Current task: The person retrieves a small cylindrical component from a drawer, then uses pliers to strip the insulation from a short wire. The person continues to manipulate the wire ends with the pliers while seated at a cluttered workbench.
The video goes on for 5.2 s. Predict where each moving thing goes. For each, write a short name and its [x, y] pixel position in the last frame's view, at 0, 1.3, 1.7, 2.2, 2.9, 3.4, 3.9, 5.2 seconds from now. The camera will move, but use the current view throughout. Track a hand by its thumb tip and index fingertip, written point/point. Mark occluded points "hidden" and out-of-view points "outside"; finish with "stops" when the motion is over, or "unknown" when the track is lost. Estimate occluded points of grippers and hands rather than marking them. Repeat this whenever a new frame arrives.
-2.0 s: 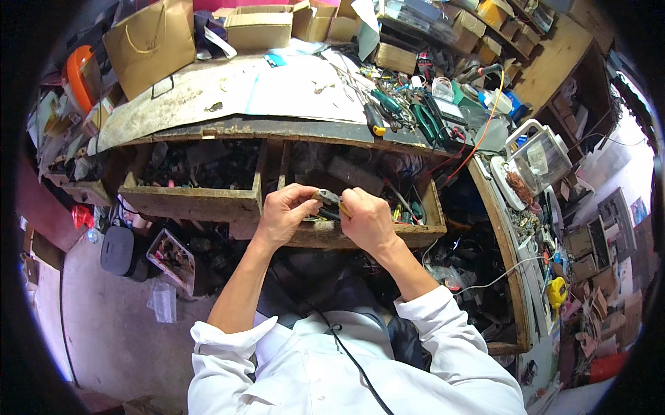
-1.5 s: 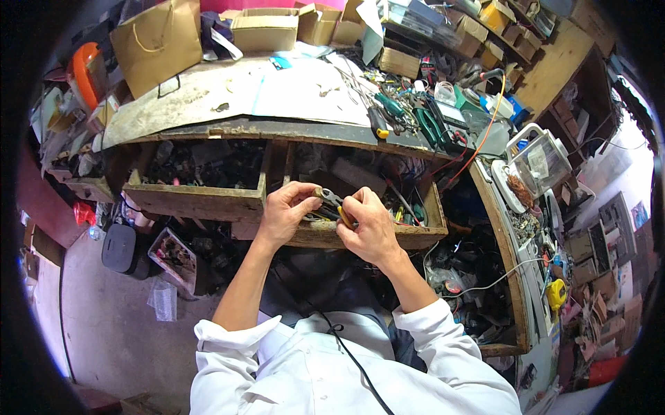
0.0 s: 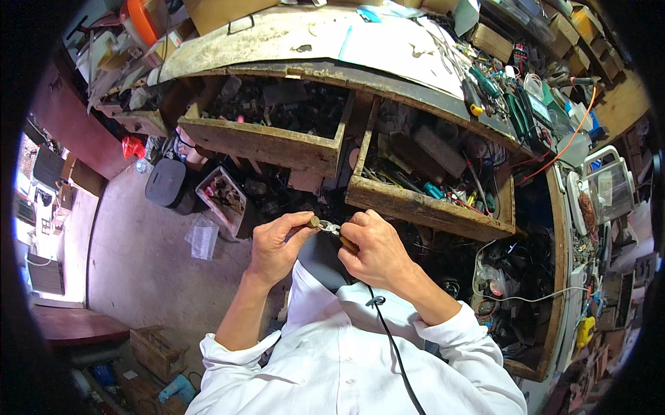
yellow-handled cutting pliers: [339, 233] [345, 239] [344, 243] [341, 253] [335, 250] stops
small cylindrical metal casing: [313, 221] [319, 229] [318, 236] [313, 241] [310, 242] [310, 247] [310, 242] [263, 280]
left hand: [312, 229]/[312, 215] [321, 237]/[322, 223] [326, 245]/[320, 236] [329, 240]/[306, 246] [327, 244]/[308, 249] [325, 239]/[306, 251] [329, 245]/[311, 253] [273, 287]/[265, 278]
right hand: [346, 250]/[352, 246] [353, 250]/[360, 247] [352, 254]/[360, 253] [334, 263]/[355, 266] [336, 257]/[351, 257] [337, 269]/[344, 266] [327, 271]/[335, 269] [323, 274]/[343, 270]

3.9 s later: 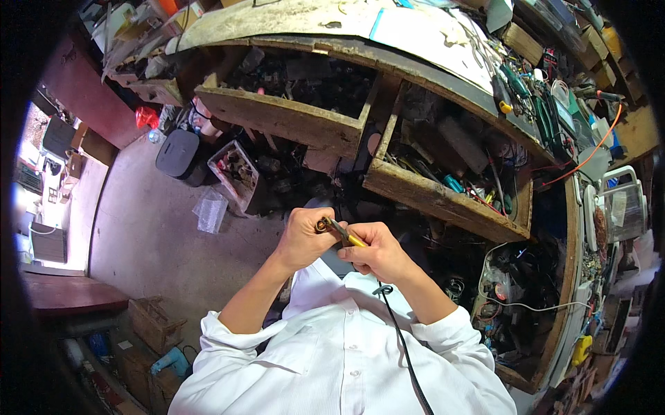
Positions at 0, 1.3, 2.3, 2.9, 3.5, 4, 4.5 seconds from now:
yellow-handled cutting pliers: [347, 236] [343, 237] [342, 245] [345, 244] [340, 245] [332, 249] [333, 246]
small cylindrical metal casing: [323, 224] [270, 260] [256, 296] hidden hidden hidden hidden
small copper wire coil: hidden [322, 227] [320, 234] [323, 233] [319, 231] [313, 238] [307, 237]
left hand: [343, 229]/[323, 235] [280, 268]/[273, 257] [255, 306]/[261, 291] [234, 207]/[240, 215] [315, 235]/[316, 232] [309, 244]/[310, 238] [303, 240]/[308, 240]

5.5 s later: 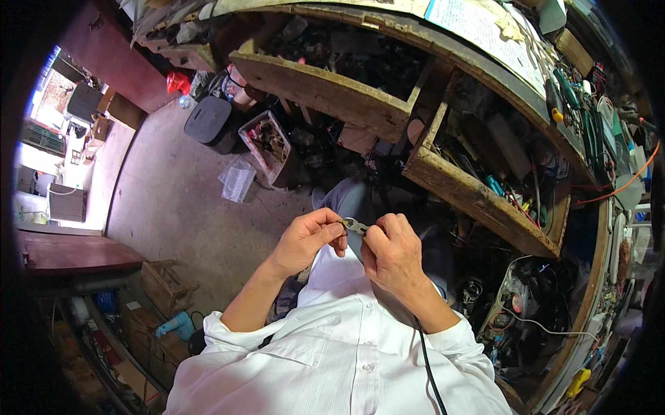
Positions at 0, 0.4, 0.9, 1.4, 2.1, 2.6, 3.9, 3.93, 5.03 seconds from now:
yellow-handled cutting pliers: [364, 230] [364, 232] [366, 219] [353, 193] [502, 133] [493, 133] [499, 133] [499, 133] [473, 136]
small copper wire coil: [343, 223] [345, 223] [334, 230] [316, 216] [469, 115] [469, 137] [468, 134] [468, 134] [455, 111]
left hand: [338, 225]/[343, 233] [341, 225]/[348, 236] [332, 235]/[343, 226] [311, 220]/[329, 207] [468, 121]/[468, 113] [465, 144]/[473, 128] [462, 126]/[467, 132] [463, 126]/[467, 132] [452, 114]/[454, 108]
right hand: [369, 246]/[374, 241] [369, 246]/[375, 245] [366, 233]/[377, 232] [354, 207]/[369, 204] [488, 132]/[489, 143] [473, 138]/[477, 140] [474, 141]/[484, 140] [474, 141]/[484, 141] [471, 148]/[480, 149]

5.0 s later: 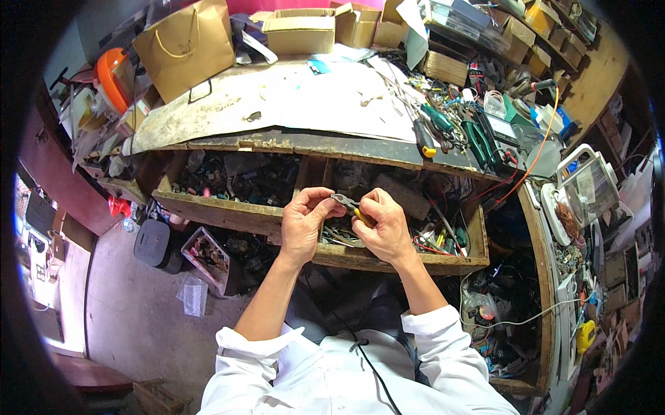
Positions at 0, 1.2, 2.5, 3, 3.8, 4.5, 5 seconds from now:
left hand: [331, 200]/[332, 193] [337, 201]/[336, 209] [322, 191]/[315, 218] [329, 193]/[323, 216] [330, 194]/[326, 217] [325, 192]/[324, 212] [326, 193]/[334, 212]

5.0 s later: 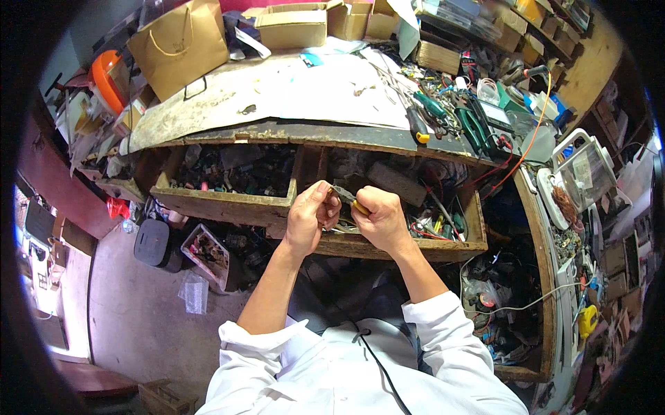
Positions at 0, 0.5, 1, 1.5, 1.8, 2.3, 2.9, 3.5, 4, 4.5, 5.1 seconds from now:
yellow-handled cutting pliers: [354, 202] [355, 201] [369, 196] [369, 194] [372, 195] [372, 192] [378, 190] [368, 186] [369, 122] stops
small copper wire coil: [330, 190] [329, 186] [341, 190] [340, 194] [343, 198] [331, 201] [311, 201] [294, 221] [265, 234] [279, 254] [259, 266]
left hand: [322, 181]/[331, 200] [319, 180]/[330, 203] [330, 186]/[337, 209] [329, 197]/[343, 198] [342, 206]/[346, 200] [331, 207]/[330, 206] [310, 207]/[305, 203] [290, 228]/[284, 225] [257, 240]/[274, 243] [272, 253]/[281, 254] [252, 272]/[258, 268]
right hand: [356, 209]/[367, 209] [356, 209]/[371, 206] [363, 201]/[381, 206] [365, 198]/[382, 205] [365, 198]/[383, 206] [365, 196]/[384, 205] [369, 190]/[390, 206] [364, 191]/[381, 199] [365, 126]/[373, 118] [292, 262]/[287, 253] [278, 257]/[270, 254]

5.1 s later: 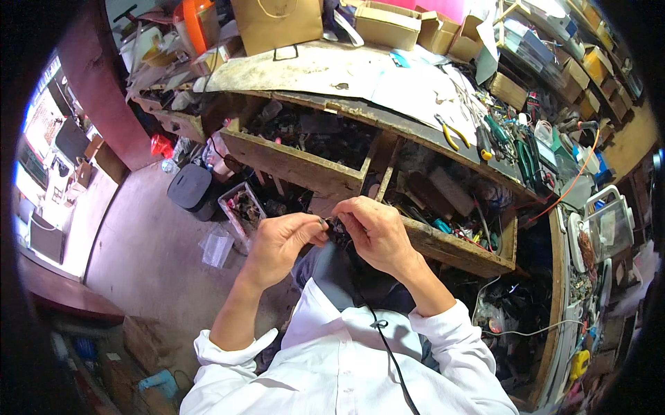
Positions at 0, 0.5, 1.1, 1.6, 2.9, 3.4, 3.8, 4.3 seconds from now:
small copper wire coil: [325, 222] [301, 224] [306, 242] [307, 239] [316, 236] [322, 244] [327, 244] [330, 253]
left hand: [317, 226]/[321, 224] [298, 229]/[298, 222] [297, 237]/[314, 236] [297, 237]/[302, 231] [310, 240]/[310, 232] [318, 247]/[315, 239] [324, 253]/[321, 239] [324, 249]/[325, 249]
right hand: [345, 219]/[341, 213] [327, 241]/[329, 235] [334, 237]/[331, 232] [335, 241]/[335, 237] [355, 249]/[351, 244] [331, 255]/[338, 254] [332, 254]/[338, 252] [338, 258]/[338, 253]

